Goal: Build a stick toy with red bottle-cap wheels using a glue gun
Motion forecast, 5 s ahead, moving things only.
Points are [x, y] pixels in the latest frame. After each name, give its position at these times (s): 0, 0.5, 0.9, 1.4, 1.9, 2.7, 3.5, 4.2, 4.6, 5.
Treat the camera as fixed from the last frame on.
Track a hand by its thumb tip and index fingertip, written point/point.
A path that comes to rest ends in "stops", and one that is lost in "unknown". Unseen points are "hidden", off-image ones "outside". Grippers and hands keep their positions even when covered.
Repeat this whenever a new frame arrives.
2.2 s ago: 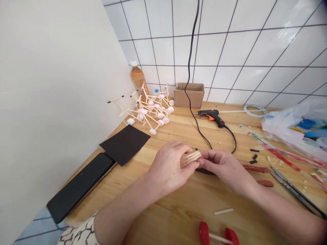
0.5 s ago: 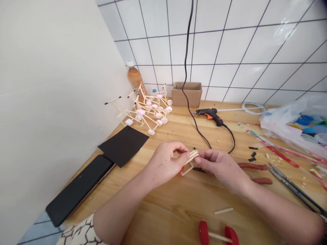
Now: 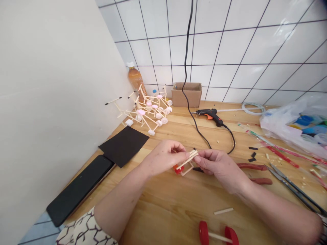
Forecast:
left hand: [193, 154]/[188, 159] [191, 155]/[186, 159] [192, 156]/[186, 159] [192, 157]/[186, 159] [191, 156]/[186, 159] [177, 159]/[174, 158] [180, 163]/[179, 161] [179, 162]/[178, 162] [179, 160]/[178, 153] [179, 156]/[178, 155]
right hand: [193, 158]/[193, 162] [192, 157]/[191, 161] [191, 157]/[191, 162] [190, 158]/[191, 163] [190, 158]/[192, 164] [200, 157]/[198, 150] [194, 159]/[190, 152] [194, 158]/[192, 157] [194, 159]/[190, 152] [195, 151]/[193, 155]

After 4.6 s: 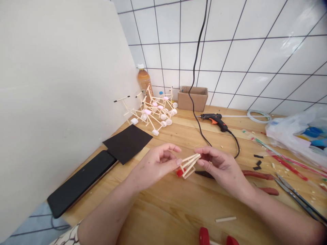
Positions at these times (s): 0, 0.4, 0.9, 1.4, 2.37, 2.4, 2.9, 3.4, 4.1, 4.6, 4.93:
left hand: [183, 160]/[182, 154] [183, 156]/[182, 157] [198, 152]/[196, 152] [199, 156]/[196, 159] [183, 152]/[182, 152] [180, 154]/[179, 155] [179, 172]/[181, 175] [179, 174]/[186, 174] [178, 170]/[182, 165] stops
right hand: [198, 162]/[194, 154] [199, 153]/[197, 158] [199, 152]/[199, 161] [197, 153]/[202, 164] [197, 152]/[203, 166] [197, 152]/[203, 166] [197, 153]/[202, 165] [196, 152]/[201, 163] [197, 152]/[201, 163] [200, 151]/[203, 167] [199, 159]/[194, 151]

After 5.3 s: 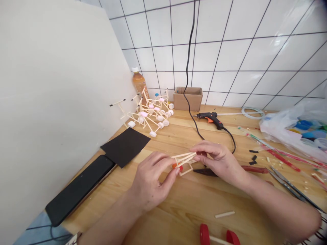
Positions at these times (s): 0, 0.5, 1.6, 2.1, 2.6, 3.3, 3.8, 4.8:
left hand: [174, 168]/[179, 164] [174, 168]/[178, 164] [174, 168]/[177, 165] [174, 168]/[177, 166] [168, 153]/[166, 153] [188, 151]/[185, 157] [191, 160]/[190, 159] [191, 166]/[189, 168]
right hand: [194, 156]/[188, 152] [194, 157]/[189, 155] [194, 157]/[188, 147] [194, 155]/[189, 153] [199, 152]/[195, 153] [196, 164]/[193, 161] [196, 164]/[194, 166] [195, 157]/[192, 161]

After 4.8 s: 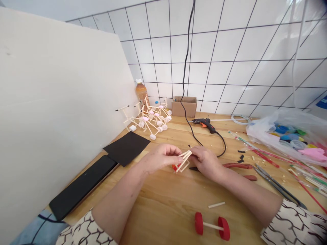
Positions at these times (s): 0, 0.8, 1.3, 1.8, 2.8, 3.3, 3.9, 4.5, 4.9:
wooden stick tricycle frame with red bottle-cap wheel: [184, 160] [190, 147] [193, 149] [193, 150] stops
left hand: [187, 159]/[185, 162] [186, 157]/[188, 157] [188, 163]/[189, 162] [189, 162]/[189, 159] [189, 162]/[192, 164] stops
right hand: [190, 155]/[188, 160] [202, 142]/[208, 137] [194, 149]/[193, 145] [196, 148]/[194, 143] [198, 149]/[193, 144] [201, 151]/[200, 144] [191, 167]/[191, 173] [189, 171]/[192, 179] [189, 171]/[192, 178]

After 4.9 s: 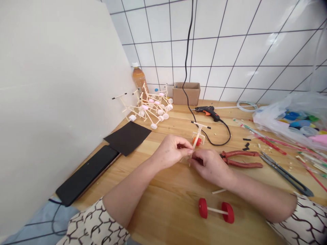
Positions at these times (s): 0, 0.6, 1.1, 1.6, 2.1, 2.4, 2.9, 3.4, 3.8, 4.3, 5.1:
left hand: [192, 152]/[195, 152] [192, 151]/[194, 152] [192, 151]/[194, 152] [193, 142]/[191, 147] [196, 152]/[187, 150] [193, 150]/[188, 151] [192, 150]/[189, 150] [190, 150]/[189, 150] [192, 150]/[189, 150] [191, 151]/[190, 145] [189, 155]/[190, 149]
right hand: [192, 160]/[195, 166] [204, 141]/[204, 134] [197, 138]/[195, 135] [198, 137]/[198, 136] [199, 138]/[199, 136] [200, 137]/[199, 136] [202, 136]/[200, 135] [201, 137]/[199, 135] [201, 137]/[200, 136] [201, 138]/[199, 133] [213, 149]/[217, 149]

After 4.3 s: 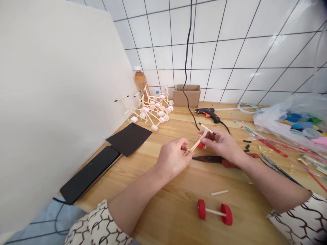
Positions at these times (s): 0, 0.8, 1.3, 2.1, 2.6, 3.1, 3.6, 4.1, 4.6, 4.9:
wooden stick tricycle frame with red bottle-cap wheel: [197, 144] [198, 144] [191, 150] stops
left hand: [190, 153]/[189, 146] [188, 156]/[189, 150] [188, 155]/[191, 151] [190, 153]/[192, 150] [191, 153]/[193, 153] [192, 152]/[196, 149] [192, 152]/[197, 150] [188, 151]/[196, 150] [188, 150]/[193, 153] [189, 150]/[192, 152]
right hand: [200, 139]/[198, 135] [212, 150]/[216, 151] [194, 150]/[184, 148] [192, 152]/[184, 150] [192, 152]/[186, 152] [192, 153]/[186, 149] [192, 152]/[186, 147] [192, 150]/[189, 150] stops

